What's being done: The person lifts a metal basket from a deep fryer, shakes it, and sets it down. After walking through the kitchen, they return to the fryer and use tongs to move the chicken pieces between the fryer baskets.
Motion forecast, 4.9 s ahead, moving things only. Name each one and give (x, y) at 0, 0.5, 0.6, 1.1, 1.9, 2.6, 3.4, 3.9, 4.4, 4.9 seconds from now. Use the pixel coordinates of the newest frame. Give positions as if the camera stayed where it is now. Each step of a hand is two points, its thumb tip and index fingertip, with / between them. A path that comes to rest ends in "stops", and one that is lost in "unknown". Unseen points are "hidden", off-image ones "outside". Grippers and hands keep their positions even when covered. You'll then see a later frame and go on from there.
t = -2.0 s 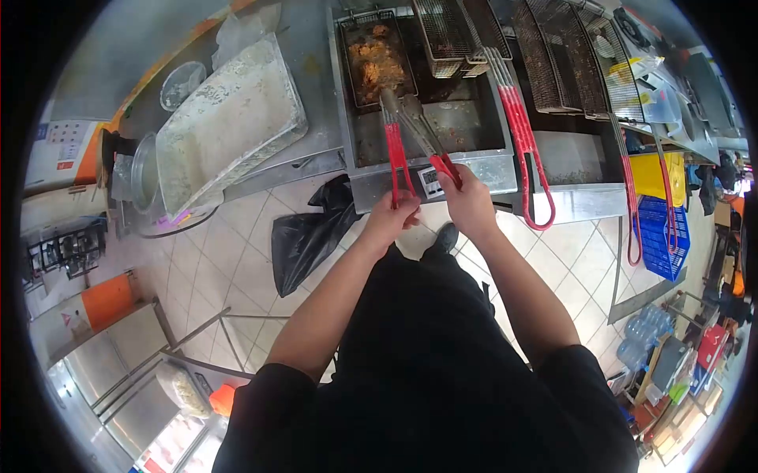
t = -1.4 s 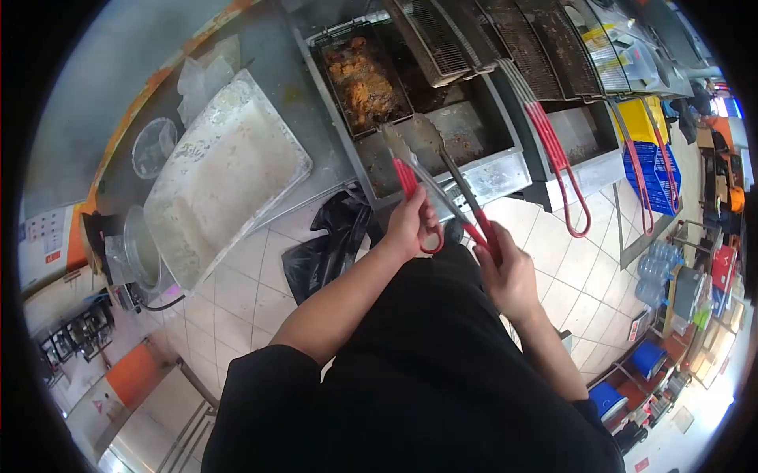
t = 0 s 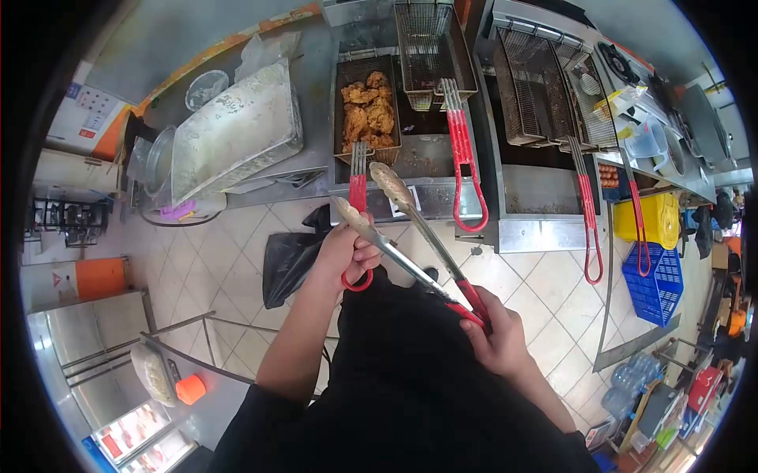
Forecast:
wire fryer basket with red handle: (368, 110) (371, 112) (368, 104) (365, 58) stops
metal tongs with red grips: (418, 252) (424, 250) (422, 251) (431, 251) (454, 73) (355, 56) (419, 20) (347, 32) (387, 15) (420, 23)
fried chicken piece: hidden hidden hidden hidden hidden (344, 61) (404, 65) stops
fried chicken piece: hidden hidden hidden hidden hidden hidden (334, 36) (334, 36) (351, 24) (412, 20)
left hand: (363, 214)/(369, 223) (362, 223)/(362, 234) (362, 203)/(358, 214) (355, 157)/(353, 172) (362, 165)/(369, 171) (357, 167)/(361, 179) stops
right hand: (462, 325)/(475, 289) (469, 324)/(482, 288) (468, 327)/(481, 290) (477, 329)/(487, 294) (502, 117)/(511, 110) (372, 58)/(392, 65) (435, 32)/(454, 36) (369, 31)/(381, 27) (422, 10)/(429, 23) (440, 29)/(456, 27)

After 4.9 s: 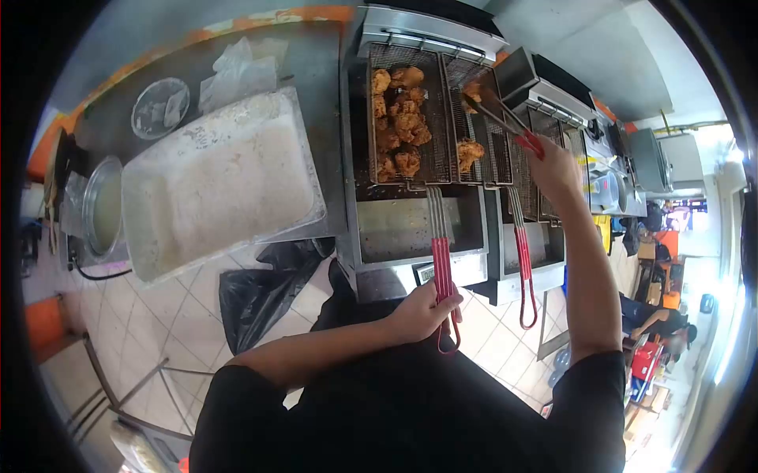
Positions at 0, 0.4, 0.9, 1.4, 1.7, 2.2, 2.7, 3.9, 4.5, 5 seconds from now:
metal tongs with red grips: (507, 123) (480, 143) (454, 141) (458, 160) (451, 145) (517, 124) (508, 94) (453, 175) (471, 161) (560, 167)
fried chicken piece: (476, 95) (464, 123) stops
fried chicken piece: (411, 128) (411, 128) (407, 125) (407, 126) (407, 122) (466, 92) (454, 95) stops
fried chicken piece: (407, 162) (407, 162) (407, 162) (407, 162) (407, 162) (407, 162) (407, 162) (407, 162) (399, 155) (499, 129)
right hand: (534, 149)/(540, 145) (524, 169)/(529, 164) (490, 163)/(492, 156) (489, 178)/(498, 174) (481, 164)/(487, 160) (555, 162)/(547, 168) (533, 129)/(526, 143) (495, 188)/(502, 186) (524, 177)/(522, 179) (597, 202)/(592, 201)

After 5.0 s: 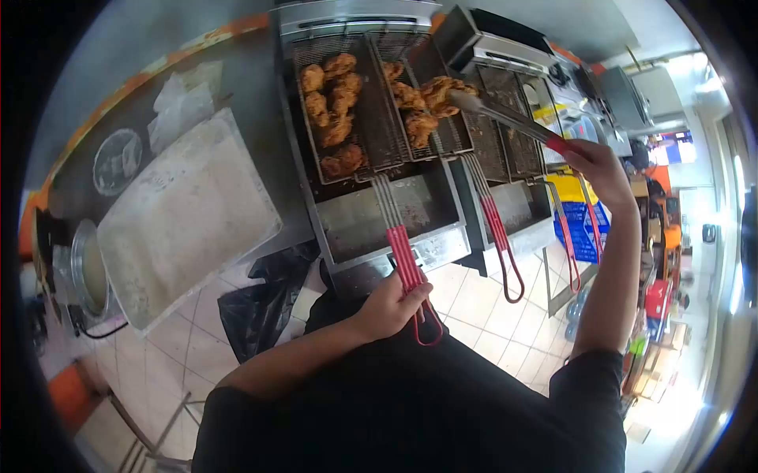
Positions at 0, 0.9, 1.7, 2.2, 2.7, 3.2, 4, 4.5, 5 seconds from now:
metal tongs with red grips: (516, 122) (515, 125) (478, 112) (361, 110) (409, 79) (367, 101) (377, 61) (401, 109) (392, 100)
fried chicken piece: (444, 95) (421, 128) stops
fried chicken piece: hidden hidden (352, 91) (352, 91) (336, 79) (325, 74) (338, 69) (331, 93) (318, 97)
left hand: (427, 289)/(426, 289) (429, 284)/(427, 278) (350, 396)/(344, 399) (326, 357)/(328, 356) (305, 348)/(303, 347) (286, 339)/(287, 339) (283, 354)/(284, 355) (292, 354)/(293, 352) (278, 338)/(279, 340)
right hand: (566, 153)/(561, 152) (557, 176)/(557, 164) (518, 140)/(514, 135) (390, 124)/(398, 111) (472, 95)/(466, 102) (417, 88)/(420, 79) (407, 61)/(419, 61) (462, 123)/(460, 105) (433, 117)/(433, 102)

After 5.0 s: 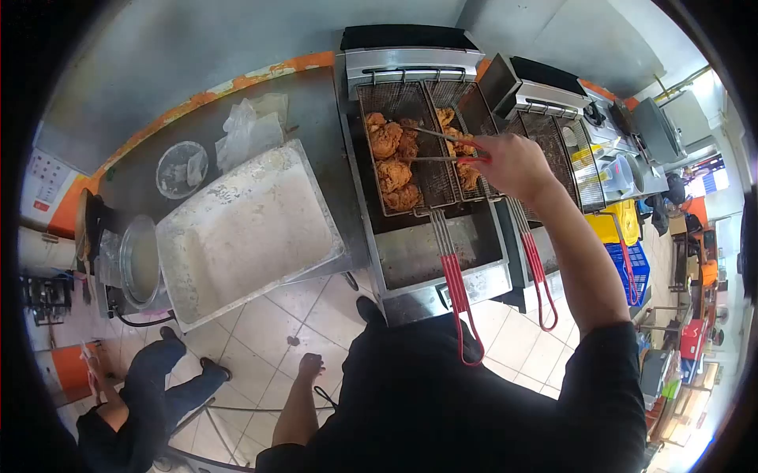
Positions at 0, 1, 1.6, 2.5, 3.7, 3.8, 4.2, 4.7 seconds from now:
metal tongs with red grips: (448, 147) (423, 139) (433, 141) (433, 126) (429, 114) (422, 108) (439, 166) (431, 154)
fried chicken piece: (386, 140) (389, 143) (391, 134) (391, 123) (383, 116) stops
left hand: (320, 357)/(320, 359) (330, 373)/(328, 373) (325, 367)/(327, 370) (324, 356)/(325, 358) (328, 368)/(328, 371) (323, 365)/(325, 367) (336, 381)/(340, 382) (324, 348)/(327, 351)
right hand: (481, 162)/(481, 149) (454, 135)/(459, 131) (476, 152)/(465, 130) (479, 131)/(485, 147) (460, 131)/(460, 114) (457, 132)/(455, 113) (473, 162)/(488, 162) (463, 161)/(473, 155)

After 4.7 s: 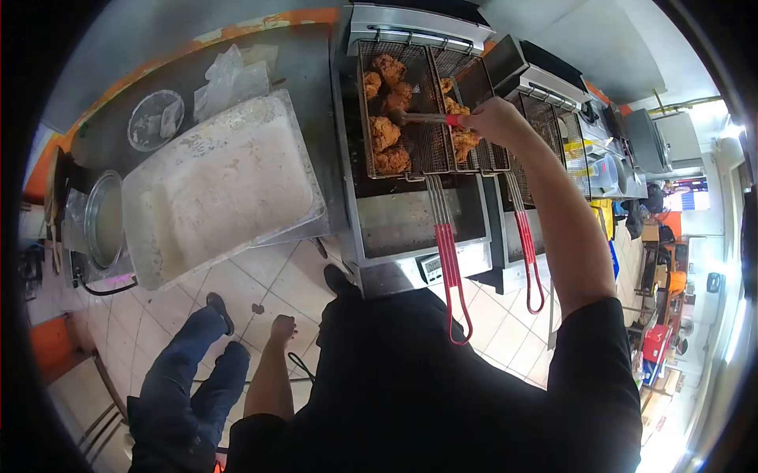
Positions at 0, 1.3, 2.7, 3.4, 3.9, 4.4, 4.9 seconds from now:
metal tongs with red grips: (431, 118) (462, 122) (467, 99) (437, 67) (513, 100) (468, 184) (455, 187)
fried chicken piece: (388, 67) (388, 67) (388, 67) (394, 58) (469, 86) stops
left hand: (293, 319)/(295, 321) (292, 324)/(295, 327) (296, 339)/(297, 343) (296, 341)/(299, 342) (287, 334)/(287, 335) (290, 317)/(294, 323) (305, 327)/(307, 328)
right hand: (465, 130)/(475, 125) (502, 137)/(503, 135) (501, 121)/(508, 114) (456, 83)/(462, 73) (562, 146)/(565, 125) (496, 227)/(501, 218) (496, 262)/(490, 242)

